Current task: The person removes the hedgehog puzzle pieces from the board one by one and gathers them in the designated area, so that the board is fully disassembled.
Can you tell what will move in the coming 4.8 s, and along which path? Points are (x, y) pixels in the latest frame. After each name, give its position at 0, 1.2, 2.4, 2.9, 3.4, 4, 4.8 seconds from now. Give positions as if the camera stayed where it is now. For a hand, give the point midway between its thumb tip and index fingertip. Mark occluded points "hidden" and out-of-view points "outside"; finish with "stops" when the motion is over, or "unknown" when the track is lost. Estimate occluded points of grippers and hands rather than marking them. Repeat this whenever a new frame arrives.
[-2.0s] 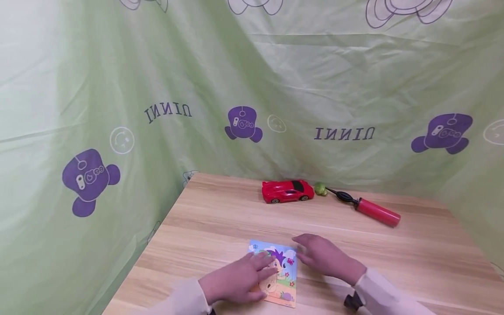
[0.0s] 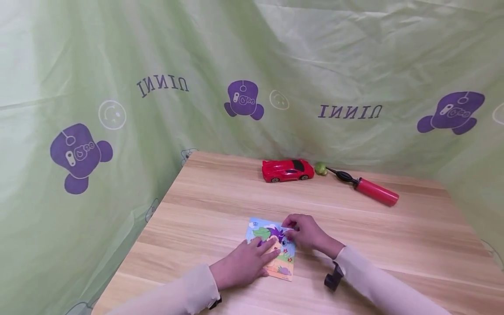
jigsaw piece with pink butterfly: (287, 235) (345, 233) stops
jigsaw piece with purple spikes and green leaves: (272, 231) (272, 231) (272, 231) (264, 225) (263, 223) (262, 224) (275, 215)
left hand: (275, 267) (267, 262) stops
right hand: (285, 232) (345, 231) (265, 228) (261, 226) (260, 226) (259, 226) (273, 219)

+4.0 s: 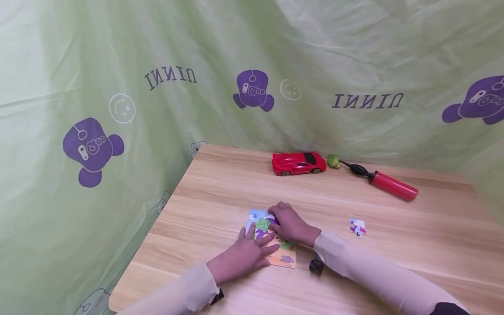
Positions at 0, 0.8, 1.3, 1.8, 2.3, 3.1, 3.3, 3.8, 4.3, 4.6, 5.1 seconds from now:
jigsaw piece with purple spikes and green leaves: (272, 220) (284, 211) (331, 218) (338, 223) stops
jigsaw piece with blue sky and treetop: (258, 220) (258, 220) (258, 220) (258, 220) (258, 220) (255, 220) (255, 219) (255, 219) (288, 214) (309, 218) (311, 218)
right hand: (269, 221) (283, 214) (328, 216) (331, 219) (313, 216) (256, 218) (255, 216) (254, 217) (282, 210) (304, 212) (308, 214)

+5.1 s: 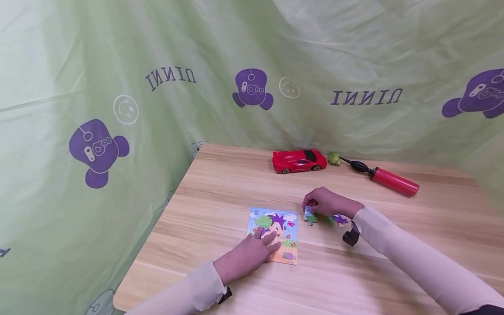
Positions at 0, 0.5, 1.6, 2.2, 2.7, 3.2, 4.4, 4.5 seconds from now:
jigsaw piece with hedgehog nose and flowers: (287, 237) (287, 237) (285, 237) (288, 234) (295, 220) (345, 233) (356, 238) (356, 238)
right hand: (308, 211) (307, 211) (282, 235) (285, 232) (297, 217) (346, 230) (342, 225) (327, 224)

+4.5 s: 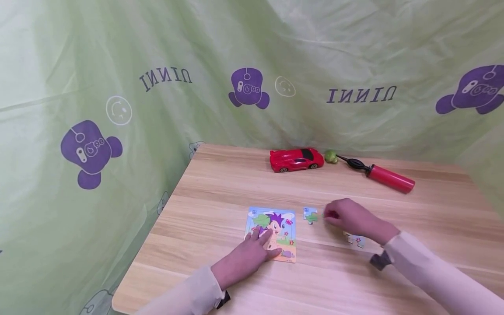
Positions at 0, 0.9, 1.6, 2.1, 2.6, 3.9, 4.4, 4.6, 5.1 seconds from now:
jigsaw piece with peach hedgehog body: hidden (271, 232) (272, 230) (273, 230) (304, 221) (338, 235) stops
right hand: (325, 222) (273, 230) (273, 232) (274, 224) (306, 214) (336, 222) (319, 220) (295, 224) (254, 224)

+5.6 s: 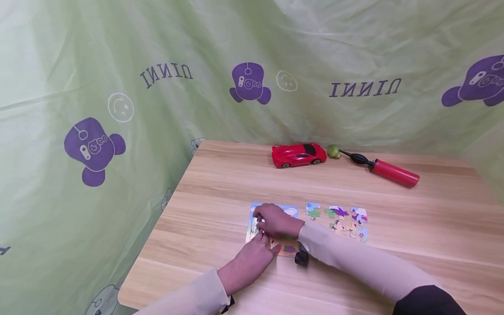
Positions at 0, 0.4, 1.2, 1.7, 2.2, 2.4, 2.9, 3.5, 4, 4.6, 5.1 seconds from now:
jigsaw piece with purple spikes and small flower: (258, 225) (260, 219) (314, 230) (314, 230) hidden hidden hidden hidden (315, 228) stops
orange jigsaw piece with purple rock: (289, 248) (289, 248) (289, 248) (289, 248) (289, 248) (289, 248) (288, 244) (293, 239) (356, 236) (360, 253) (360, 249)
right hand: (255, 224) (258, 215) (309, 224) (308, 223) (293, 230) (288, 240) (285, 243) (295, 236) (352, 240) (360, 251) (349, 236)

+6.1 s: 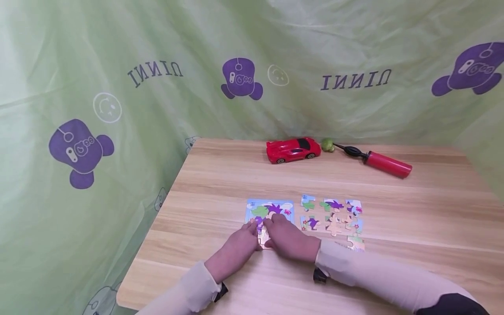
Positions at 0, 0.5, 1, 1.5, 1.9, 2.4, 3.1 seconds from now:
orange jigsaw piece with hedgehog feet: (267, 240) (273, 234) (320, 236) (331, 243) stops
left hand: (258, 247) (258, 245) (258, 247) (258, 248) (258, 249) (260, 243) (258, 236)
right hand: (266, 235) (273, 236) (317, 234) (329, 242) (333, 233) (284, 232) (254, 232)

